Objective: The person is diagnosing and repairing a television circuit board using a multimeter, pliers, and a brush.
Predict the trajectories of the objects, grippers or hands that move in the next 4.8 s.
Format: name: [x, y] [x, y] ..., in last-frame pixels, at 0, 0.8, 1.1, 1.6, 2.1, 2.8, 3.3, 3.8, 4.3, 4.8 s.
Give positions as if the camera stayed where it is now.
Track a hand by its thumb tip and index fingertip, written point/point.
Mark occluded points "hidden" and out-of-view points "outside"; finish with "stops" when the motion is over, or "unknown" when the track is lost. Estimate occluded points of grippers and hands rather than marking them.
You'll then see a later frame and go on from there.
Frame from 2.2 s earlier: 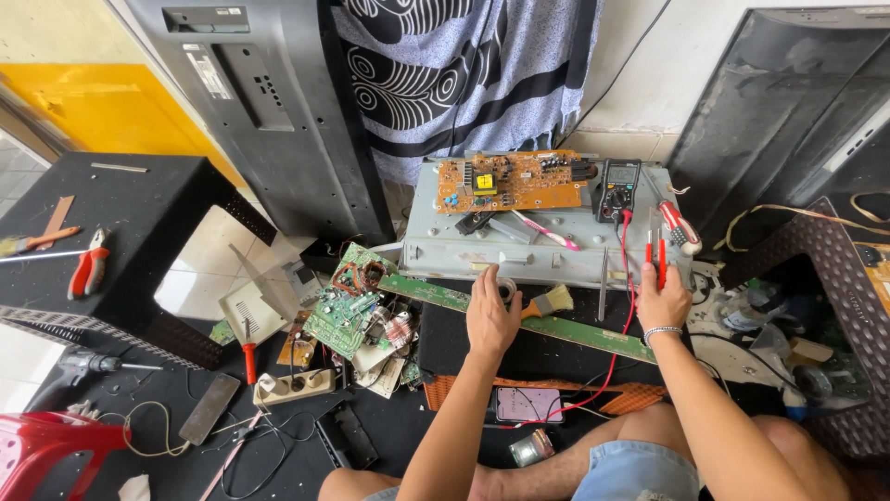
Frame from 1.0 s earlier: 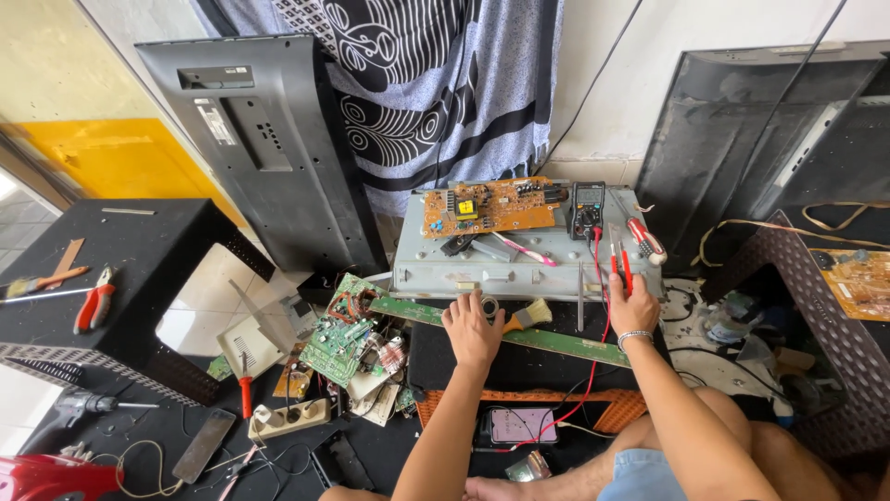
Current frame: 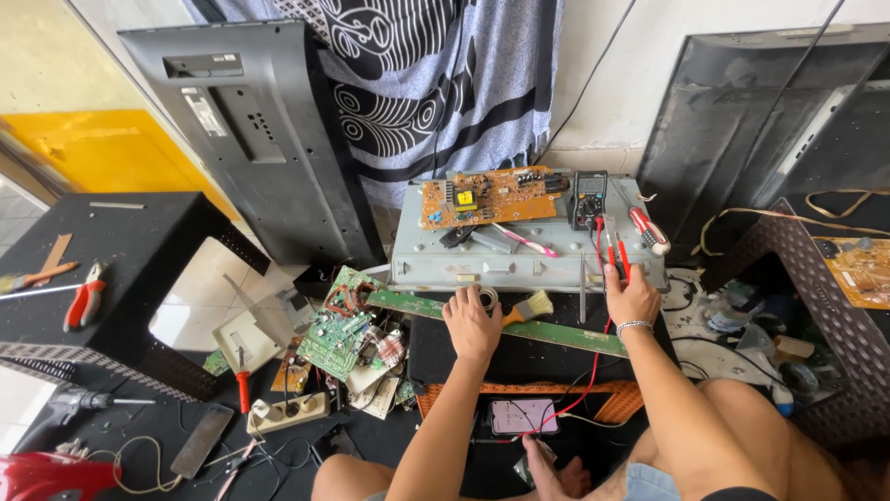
red-handled pliers: [616, 255] [614, 261] [608, 223] [540, 247] [530, 264] [539, 268] [540, 266] [537, 263] [523, 264] [522, 259]
round silver metal ring part: [487, 298] [491, 297] [490, 297] [492, 292] [501, 268] [511, 270] stops
left hand: [501, 309]/[480, 291] [499, 311]/[485, 283] [503, 306]/[485, 284] [505, 302]/[485, 281] [513, 279]/[494, 251] [524, 281]/[505, 254] stops
right hand: [608, 267]/[627, 280] [607, 269]/[621, 268] [603, 237]/[619, 219] [540, 255]/[535, 251] [529, 265]/[524, 263] [535, 264]/[543, 273] [532, 263]/[540, 275] [531, 266]/[539, 273] [525, 262]/[519, 264] [524, 261]/[517, 260]

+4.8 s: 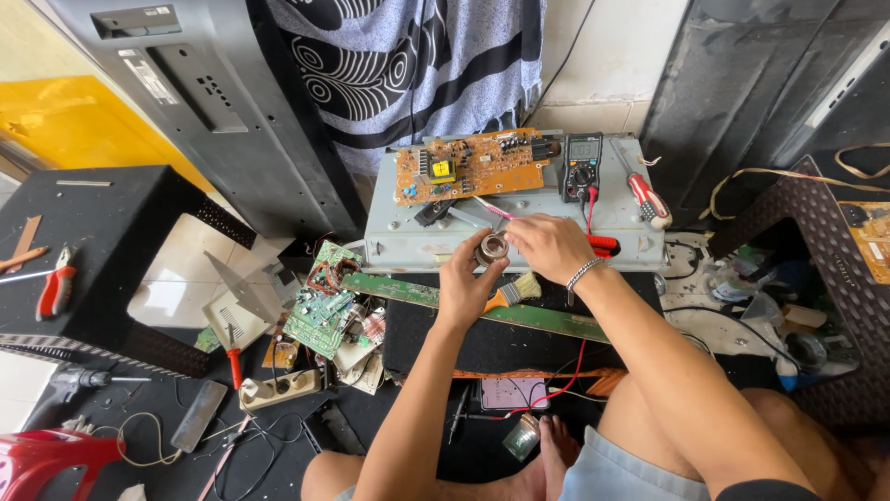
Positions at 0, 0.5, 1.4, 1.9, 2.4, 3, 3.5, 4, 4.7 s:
red-handled pliers: [508, 231] [505, 234] [511, 241] [521, 239] [522, 246] [524, 232] [570, 225] [522, 251] [512, 249]
left hand: [505, 261]/[485, 229] [502, 260]/[480, 228] [506, 263]/[484, 231] [506, 262]/[487, 229] [463, 243]/[485, 235] [448, 238]/[480, 244] [456, 233]/[486, 234] [485, 231]/[501, 236] [495, 242]/[497, 239]
right hand: [510, 233]/[503, 232] [510, 237]/[504, 234] [511, 238]/[511, 237] [511, 240]/[510, 232] [513, 249]/[509, 245] [519, 230]/[515, 226] [563, 225]/[556, 221] [522, 248]/[522, 248] [523, 256]/[520, 256]

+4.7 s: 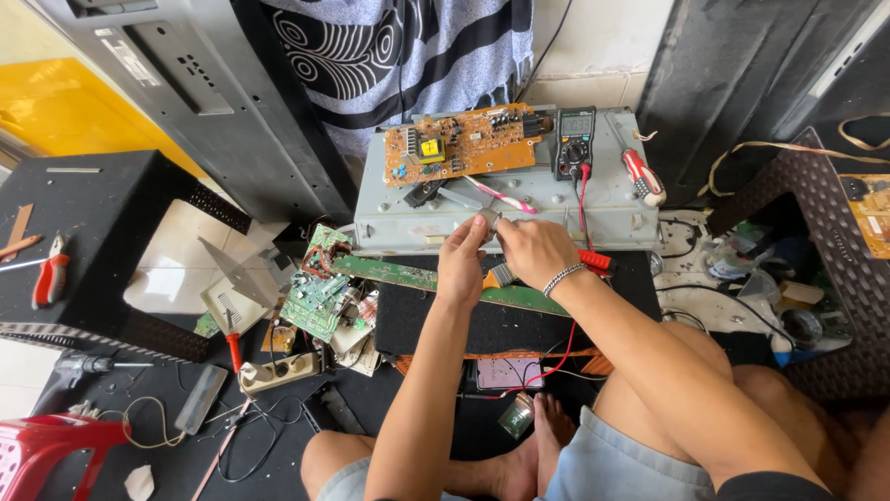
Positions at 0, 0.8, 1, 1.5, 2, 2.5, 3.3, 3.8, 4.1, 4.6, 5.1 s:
red-handled pliers: [502, 227] [498, 229] [532, 206] [525, 206] [499, 233] [493, 236] [493, 233] [494, 230] [491, 230] [567, 198] [534, 215]
round silver metal ring part: [488, 224] [486, 226] [470, 227] [463, 224] [476, 233] [481, 237] [484, 237] [482, 236] [477, 234] [438, 225] [444, 190]
left hand: [485, 220]/[487, 217] [475, 218]/[483, 222] [455, 217]/[471, 224] [440, 206]/[464, 219] [465, 207]/[473, 237] [471, 206]/[476, 238] [477, 211]/[477, 242] [475, 206]/[474, 239] [472, 205]/[470, 236] [413, 197]/[443, 235] [429, 161]/[445, 189]
right hand: [513, 234]/[510, 234] [505, 233]/[506, 234] [521, 203]/[524, 212] [516, 208]/[516, 211] [508, 230]/[503, 230] [503, 244]/[503, 245] [506, 239]/[504, 241] [504, 235]/[505, 238] [496, 236]/[497, 239] [565, 207]/[561, 217] [542, 219]/[537, 227]

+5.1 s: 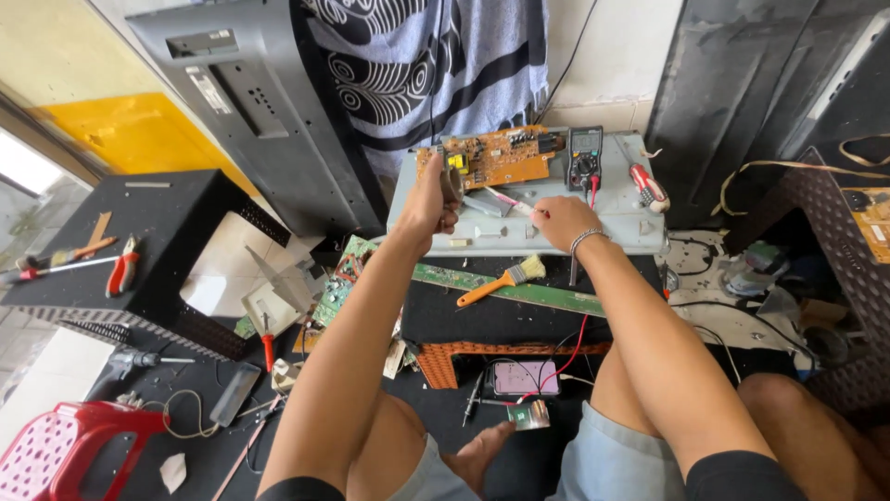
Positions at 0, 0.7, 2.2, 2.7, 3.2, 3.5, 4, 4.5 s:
red-handled pliers: [534, 213] [532, 203] [524, 202] stops
round silver metal ring part: [452, 184] [484, 201] [513, 195] [516, 201] [509, 189] [516, 199] stops
left hand: [439, 156]/[454, 184] [472, 176]/[486, 210] [516, 185]/[514, 210] [509, 189]/[511, 209] [505, 166]/[505, 201] [512, 173]/[508, 207] [514, 172]/[511, 203] [514, 170]/[510, 199]
right hand: [541, 216]/[537, 225] [533, 209]/[536, 200] [525, 201]/[527, 202] unknown

